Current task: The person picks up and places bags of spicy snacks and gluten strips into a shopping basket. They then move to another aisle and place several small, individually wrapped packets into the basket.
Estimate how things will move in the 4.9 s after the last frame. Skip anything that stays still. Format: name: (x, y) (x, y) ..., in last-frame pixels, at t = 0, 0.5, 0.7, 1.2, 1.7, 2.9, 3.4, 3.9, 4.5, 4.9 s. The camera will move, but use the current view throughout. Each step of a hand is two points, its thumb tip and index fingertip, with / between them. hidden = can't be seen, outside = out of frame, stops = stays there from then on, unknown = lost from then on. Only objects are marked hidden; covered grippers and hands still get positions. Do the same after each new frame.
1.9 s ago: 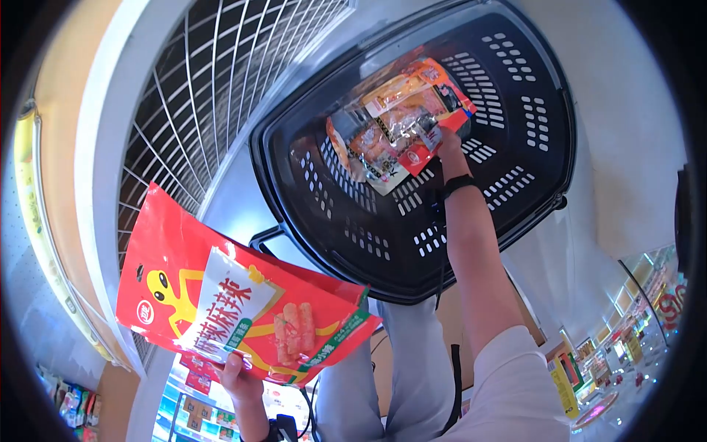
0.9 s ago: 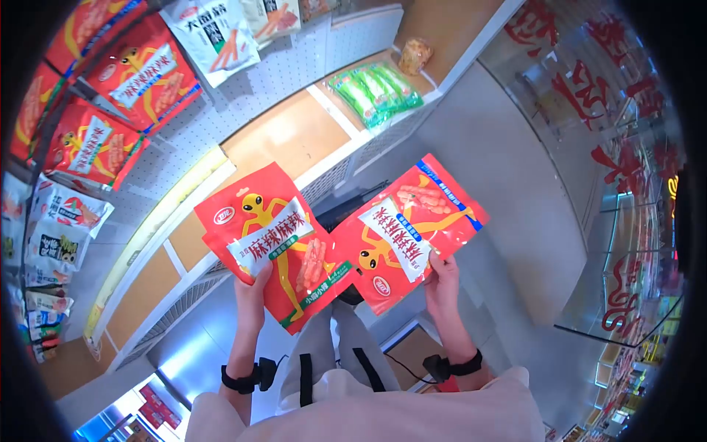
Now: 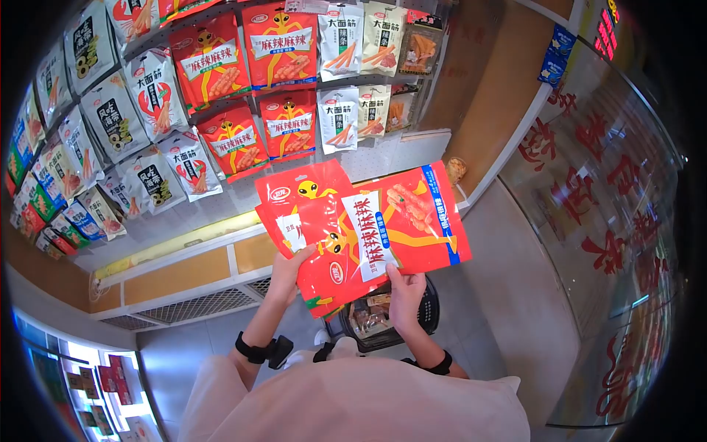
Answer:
red snack bag with blue trim: (381, 233) (324, 290) (319, 310) (274, 215) (200, 83) (210, 66) stops
red snack bag with green trim: (304, 204) (264, 227) (268, 237) (177, 275) (151, 271) (137, 249) (167, 233) (230, 190) (244, 184) (232, 184)
red snack bag with green trim: (281, 230) (224, 264) (228, 270) (143, 284) (123, 279) (107, 266) (137, 240) (161, 246) (156, 251) (153, 249)
left hand: (313, 248)/(309, 237) (258, 288)/(249, 269) (255, 295)/(248, 276) (167, 291)/(164, 283) (143, 288)/(138, 281) (130, 266)/(127, 262) (156, 244)/(158, 241) (141, 247)/(149, 245) (142, 257)/(146, 253) (142, 253)/(144, 249)
right hand: (392, 268)/(404, 252) (420, 286)/(391, 278) (372, 315)/(360, 297) (317, 249)/(320, 234) (209, 115)/(221, 105) (213, 111)/(212, 114) (187, 234)/(190, 230) (245, 207)/(250, 198) (257, 199)/(262, 191) (246, 199)/(250, 192)

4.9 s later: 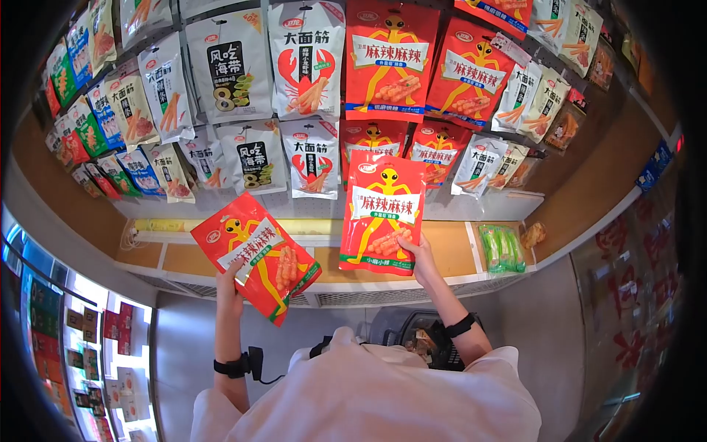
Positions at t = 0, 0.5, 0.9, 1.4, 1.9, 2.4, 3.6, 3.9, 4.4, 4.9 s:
red snack bag with blue trim: (389, 62) (389, 62) (389, 62) (388, 58) (510, 120) (455, 212) (437, 158) stops
red snack bag with green trim: (383, 212) (316, 251) (287, 264) (260, 275) (266, 275) (317, 259) (300, 253) (305, 253) (325, 245) (383, 176)
red snack bag with green trim: (256, 256) (250, 244) (226, 260) (203, 273) (214, 274) (245, 250) (227, 257) (246, 252) (277, 276) (249, 271)
left hand: (239, 260)/(239, 252) (276, 256)/(275, 250) (252, 272)/(251, 266) (229, 285)/(228, 279) (239, 285)/(239, 279) (273, 268)/(271, 263) (260, 269)/(257, 264) (278, 261)/(275, 256) (276, 266)/(279, 264) (220, 276)/(226, 271)
right hand: (401, 238)/(402, 227) (330, 266)/(326, 253) (431, 102)/(441, 99) (414, 81)/(407, 84) (525, 147)/(518, 138) (477, 226)/(472, 223) (464, 185)/(467, 189) (369, 237)/(364, 243) (355, 244)/(349, 239) (410, 178)/(407, 173)

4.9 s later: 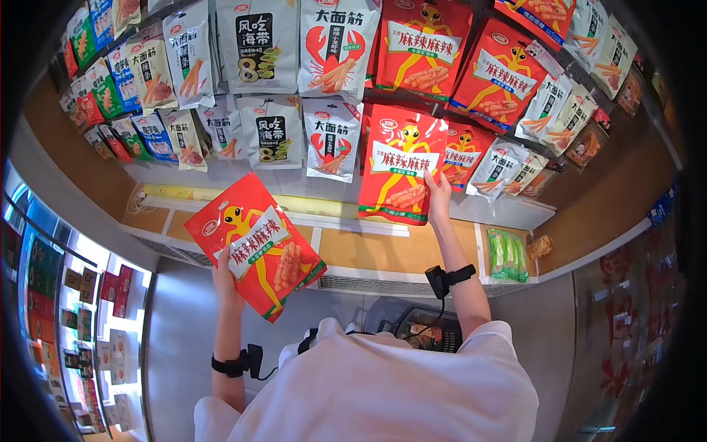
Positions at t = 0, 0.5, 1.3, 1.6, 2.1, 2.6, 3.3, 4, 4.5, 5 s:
red snack bag with green trim: (403, 166) (395, 154) (389, 150) stops
red snack bag with green trim: (255, 245) (238, 237) (314, 199) (426, 82) (427, 42) (423, 48) stops
left hand: (226, 248)/(232, 243) (202, 242)/(211, 238) (275, 213)/(281, 199) (275, 238)/(283, 225) (245, 266)/(253, 255) (241, 266)/(249, 255) (286, 273)/(297, 269) (414, 339)/(417, 340) (414, 351)/(414, 353) (387, 346)/(387, 347)
right hand: (428, 171)/(427, 166) (416, 160)/(414, 155) (357, 216)/(357, 190) (454, 110)/(463, 99) (456, 62)/(460, 56) (448, 65)/(451, 62) (464, 155)/(469, 153) (480, 382)/(476, 381) (437, 360)/(435, 361) (420, 357)/(422, 357)

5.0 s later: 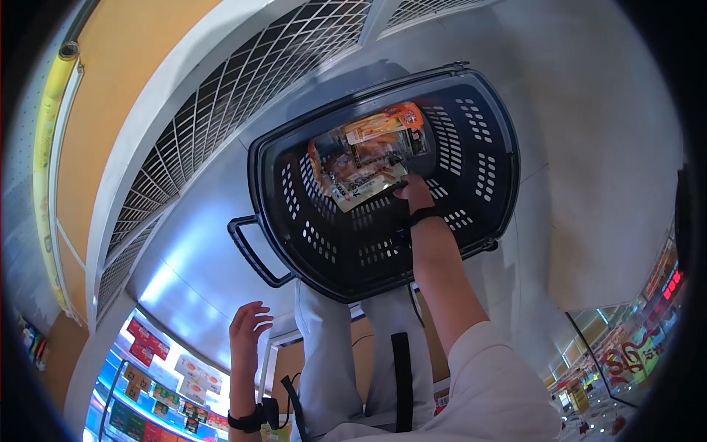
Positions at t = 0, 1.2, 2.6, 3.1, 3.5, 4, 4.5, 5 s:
cream gluten strip bag: (370, 186) (391, 335) hidden hidden hidden hidden hidden hidden
left hand: (253, 312)/(261, 305) outside/(344, 426) unknown
right hand: (400, 179)/(406, 174) (483, 317)/(476, 294) unknown

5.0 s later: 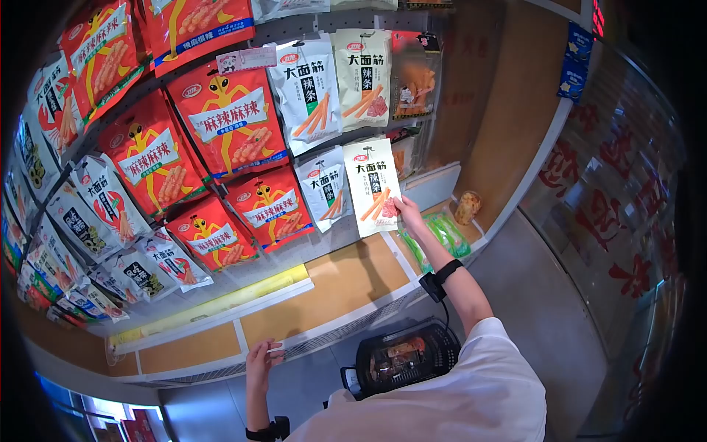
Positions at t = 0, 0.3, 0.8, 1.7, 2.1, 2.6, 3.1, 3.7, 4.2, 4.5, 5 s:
clear packet of spicy sticks: hidden hidden hidden hidden hidden (404, 364) (404, 364) (404, 364) (404, 362) (408, 357) (429, 355)
clear packet of spicy sticks: hidden hidden hidden hidden hidden hidden hidden (384, 371) (384, 371) (389, 370) (410, 381)
left hand: (265, 343)/(274, 341) (262, 348)/(270, 345) (216, 390)/(222, 383) unknown
right hand: (394, 197)/(387, 196) (387, 191)/(383, 196) (394, 241)/(396, 242) (468, 348)/(464, 350) (481, 382)/(477, 386) (452, 400)/(449, 402) (419, 362)/(417, 365) (409, 357)/(404, 368) (407, 360)/(403, 363) (405, 360)/(405, 361) (426, 368)/(426, 372)

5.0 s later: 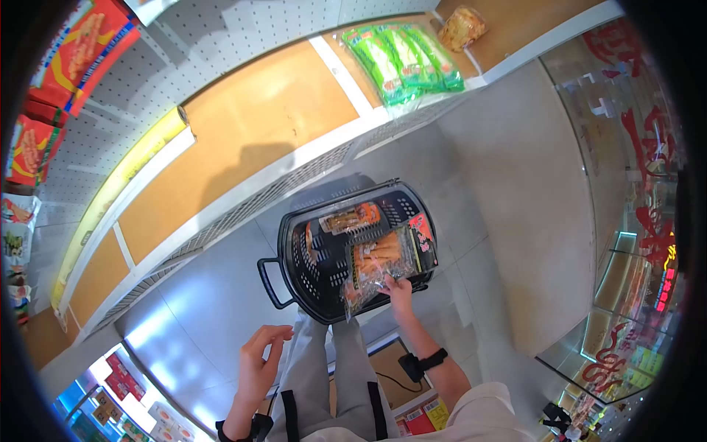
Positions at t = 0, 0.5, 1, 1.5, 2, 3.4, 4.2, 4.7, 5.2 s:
clear packet of spicy sticks: (391, 252) (521, 418) (606, 283) (623, 166) hidden hidden hidden hidden outside
clear packet of spicy sticks: (360, 293) outside (501, 418) (596, 315) (421, 430) (285, 362) (382, 364) (373, 366) (378, 336)
left hand: (280, 338)/(288, 330) outside/(311, 430) (530, 425)/(532, 392) (628, 365)/(627, 339) unknown
right hand: (387, 274)/(386, 281) outside/(519, 436) (608, 329)/(602, 300) (638, 206)/(618, 172) unknown

